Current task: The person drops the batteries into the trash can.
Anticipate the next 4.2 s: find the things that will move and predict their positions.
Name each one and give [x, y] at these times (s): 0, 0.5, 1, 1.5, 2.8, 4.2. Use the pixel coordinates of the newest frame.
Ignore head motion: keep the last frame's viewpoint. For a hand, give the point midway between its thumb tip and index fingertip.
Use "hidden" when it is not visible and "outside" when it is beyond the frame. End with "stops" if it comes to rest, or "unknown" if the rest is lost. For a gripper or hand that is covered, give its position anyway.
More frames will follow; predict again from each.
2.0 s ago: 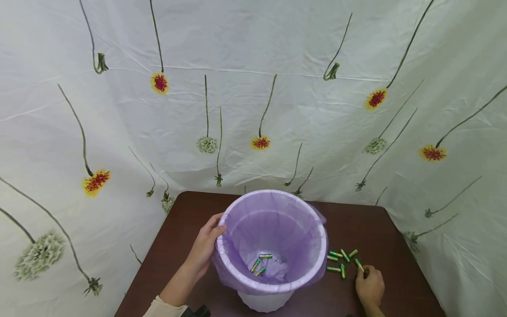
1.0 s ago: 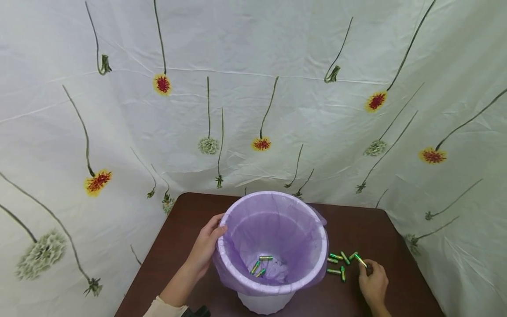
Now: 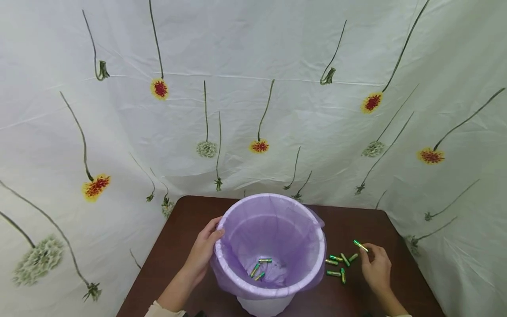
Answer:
green and gold battery: [360, 246] [357, 236] [349, 221] [344, 213] [288, 192] [270, 272]
right hand: [352, 247] [349, 237] [341, 224] [336, 215] [279, 194] [293, 192]

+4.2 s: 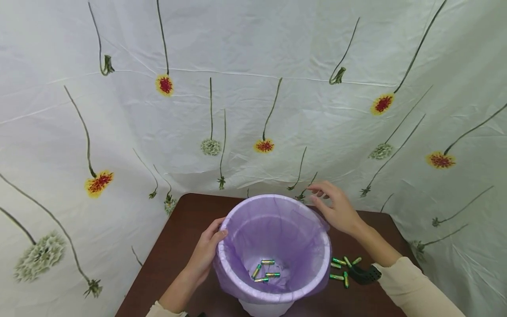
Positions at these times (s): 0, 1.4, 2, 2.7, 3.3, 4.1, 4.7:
green and gold battery: [348, 262] [348, 262] [348, 262] [349, 262] [349, 263] [357, 259] [362, 247]
right hand: [298, 194] [339, 224] [343, 242] [343, 265] [344, 267] [352, 263] [357, 251]

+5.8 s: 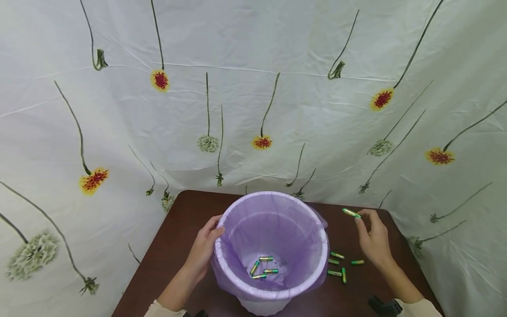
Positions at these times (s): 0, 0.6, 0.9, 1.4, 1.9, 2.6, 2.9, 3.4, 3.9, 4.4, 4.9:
green and gold battery: [351, 213] [326, 202] [312, 200] [289, 199] [271, 272] stops
right hand: [347, 216] [323, 204] [308, 202] [287, 197] [296, 194] [320, 197] [329, 199] [339, 208] [344, 220] [351, 239] [348, 258]

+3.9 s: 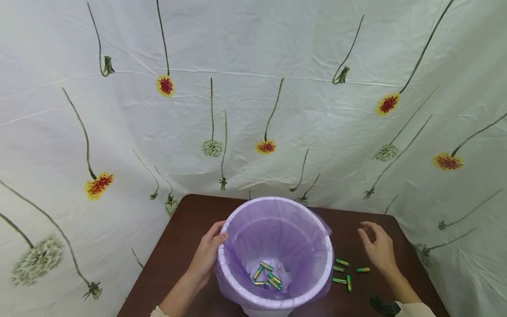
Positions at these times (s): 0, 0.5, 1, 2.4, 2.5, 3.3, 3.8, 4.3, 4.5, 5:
green and gold battery: [363, 269] [363, 269] [364, 268] [370, 264] [370, 262] [364, 239] [349, 222] [338, 216] [334, 213] [313, 204]
right hand: [350, 225] [357, 245] [354, 264] [360, 263] [361, 261] [352, 239] [337, 221] [326, 216] [321, 213] [301, 206]

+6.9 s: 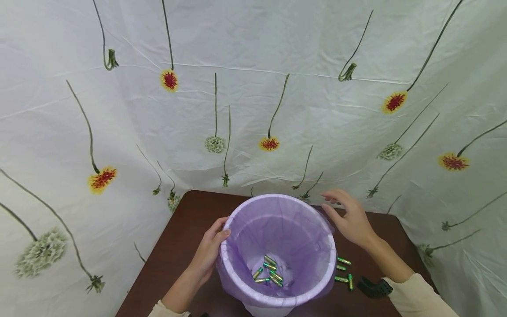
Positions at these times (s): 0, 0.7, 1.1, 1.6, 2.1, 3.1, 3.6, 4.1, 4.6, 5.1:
green and gold battery: [351, 282] [351, 282] [351, 282] [351, 282] [351, 282] [353, 278] [355, 278] [357, 272] [355, 259] [354, 248]
right hand: [312, 201] [336, 215] [343, 224] [344, 246] [343, 266] [344, 279] [346, 277] [347, 271] [344, 257] [344, 247]

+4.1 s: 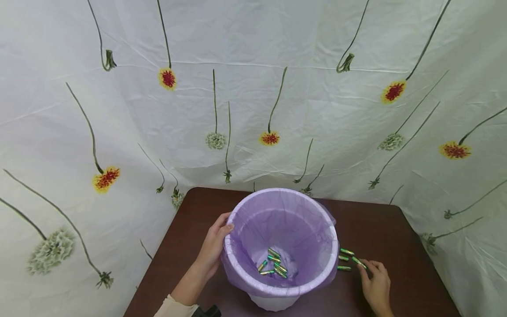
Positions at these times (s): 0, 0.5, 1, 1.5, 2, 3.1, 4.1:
green and gold battery: [359, 262] [356, 250] [355, 239] [355, 224] [349, 213] [292, 214] [286, 264]
right hand: [350, 263] [346, 249] [346, 238] [347, 224] [339, 213] [293, 189] [325, 199]

